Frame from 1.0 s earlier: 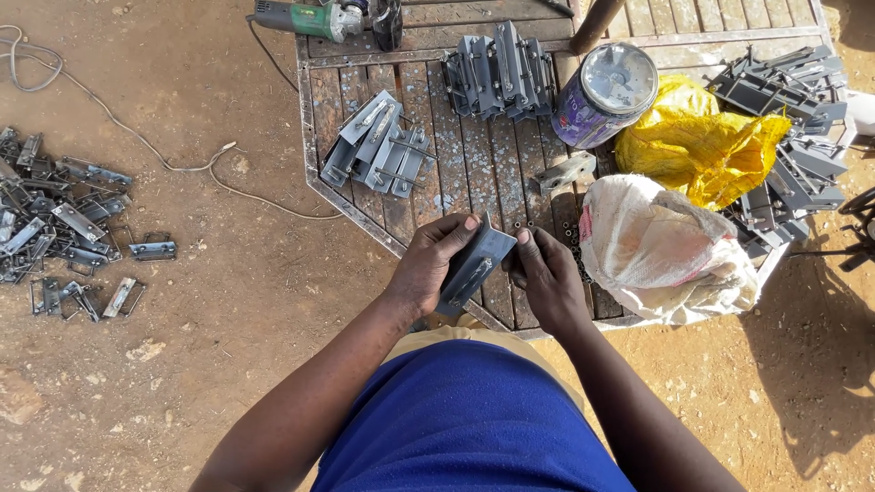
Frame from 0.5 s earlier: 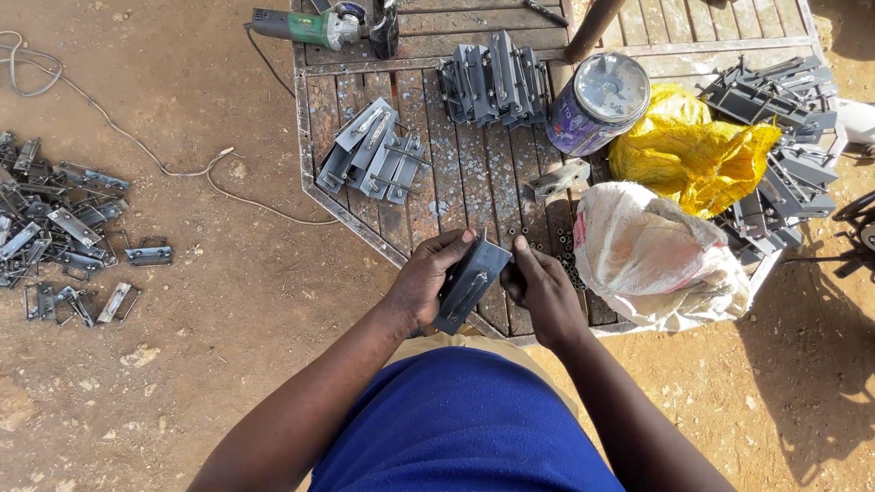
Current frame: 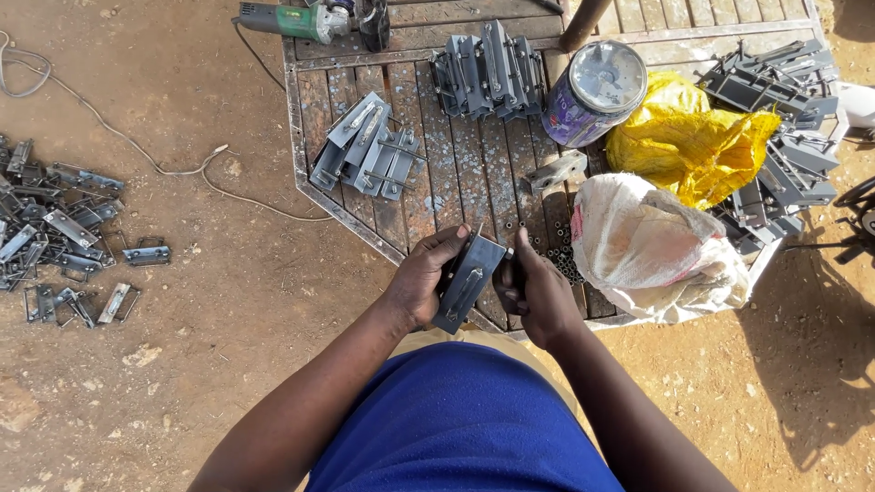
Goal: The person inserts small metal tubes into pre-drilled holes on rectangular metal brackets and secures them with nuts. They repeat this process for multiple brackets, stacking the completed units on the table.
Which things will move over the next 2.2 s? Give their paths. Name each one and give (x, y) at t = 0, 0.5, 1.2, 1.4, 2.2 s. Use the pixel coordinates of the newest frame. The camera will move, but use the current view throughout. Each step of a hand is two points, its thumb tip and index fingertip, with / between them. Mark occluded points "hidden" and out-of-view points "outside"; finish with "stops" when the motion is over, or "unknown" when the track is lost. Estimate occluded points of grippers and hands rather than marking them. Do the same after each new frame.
rectangular gray metal bracket with bolts: (468, 282) (466, 283) (465, 283) (461, 271) (443, 241)
left hand: (471, 227)/(484, 238) (467, 228)/(482, 237) (468, 230)/(480, 239) (453, 225)/(469, 238) (438, 213)/(441, 215)
right hand: (522, 229)/(509, 284) (504, 249)/(503, 243) (510, 226)/(510, 274) (519, 257)/(513, 260) (477, 277)/(463, 267)

